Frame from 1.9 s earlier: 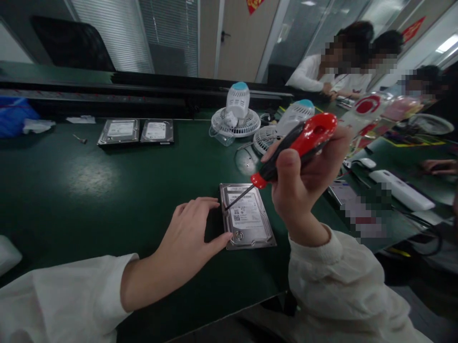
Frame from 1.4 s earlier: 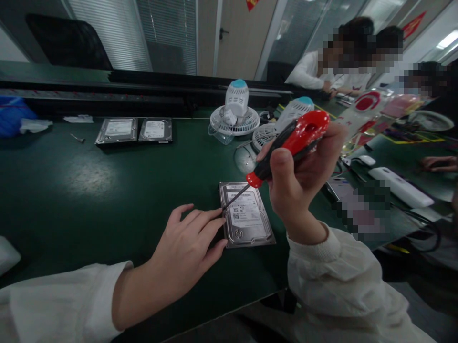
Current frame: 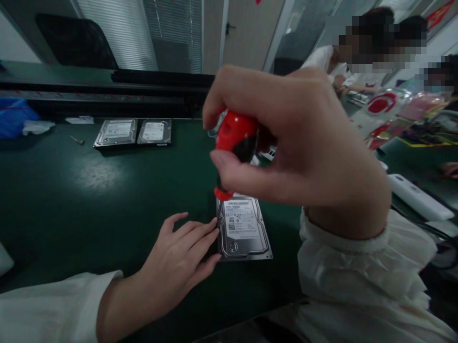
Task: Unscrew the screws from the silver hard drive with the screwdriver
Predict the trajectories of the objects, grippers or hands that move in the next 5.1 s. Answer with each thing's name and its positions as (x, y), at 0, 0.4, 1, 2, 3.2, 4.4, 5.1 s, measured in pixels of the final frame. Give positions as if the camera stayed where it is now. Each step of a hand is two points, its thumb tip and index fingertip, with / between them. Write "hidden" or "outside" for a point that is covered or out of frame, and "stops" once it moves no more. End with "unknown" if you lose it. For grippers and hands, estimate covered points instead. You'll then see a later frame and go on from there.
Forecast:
red and black screwdriver: (229, 167) (229, 163) (243, 154) (253, 168) (248, 162) (249, 163) (247, 166)
left hand: (217, 247)/(221, 232) (217, 247)/(222, 232) (211, 246)/(222, 233) (212, 243)/(220, 233) (209, 238)/(221, 231) stops
right hand: (212, 158)/(218, 142) (217, 166)/(213, 143) (230, 164)/(222, 139) (252, 156)/(237, 135) (229, 152)/(222, 161) (233, 120)/(207, 144) (237, 150)/(210, 145)

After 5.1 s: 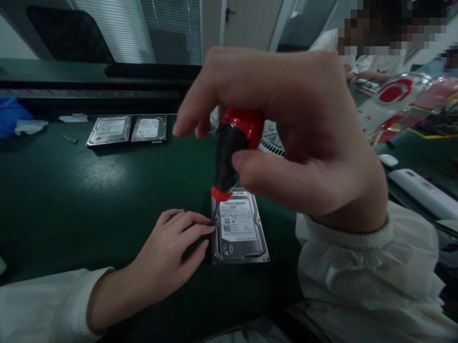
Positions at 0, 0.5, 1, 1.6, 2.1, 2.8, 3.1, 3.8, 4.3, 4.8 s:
red and black screwdriver: (228, 170) (249, 145) (313, 125) (257, 152) (261, 153) (279, 127) (252, 128) (225, 136) stops
left hand: (202, 237)/(215, 231) (204, 219)/(211, 219) (212, 218)/(212, 224) (212, 219)/(209, 220) (215, 212)/(207, 216) (231, 166)/(229, 172) (207, 181)/(207, 178) (216, 199)/(214, 185) stops

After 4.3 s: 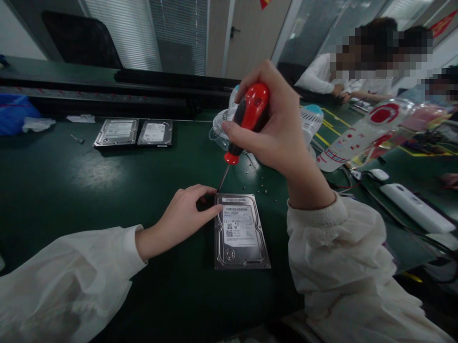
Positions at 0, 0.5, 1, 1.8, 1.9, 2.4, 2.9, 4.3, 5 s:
left hand: (220, 205)/(217, 194) (221, 205)/(218, 194) (220, 205)/(218, 194) (214, 195)/(219, 194) stops
right hand: (221, 124)/(242, 110) (219, 126)/(240, 111) (223, 127)/(242, 113) (223, 125)/(243, 112) (223, 125)/(244, 112) (225, 126)/(246, 113) (225, 126)/(248, 113) (248, 122)/(249, 117) (237, 122)/(246, 122)

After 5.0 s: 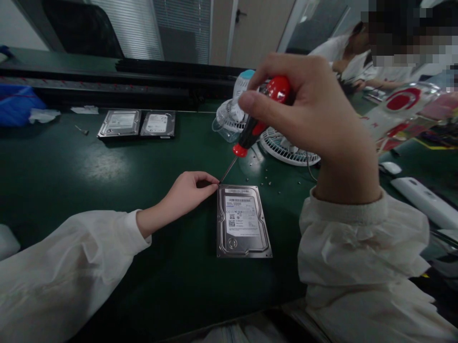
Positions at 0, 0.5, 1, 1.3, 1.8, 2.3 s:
right hand: (241, 105)/(250, 106) (246, 116)/(255, 106) (251, 103)/(253, 100) (254, 110)/(259, 107) (247, 105)/(260, 102) (253, 107)/(247, 100)

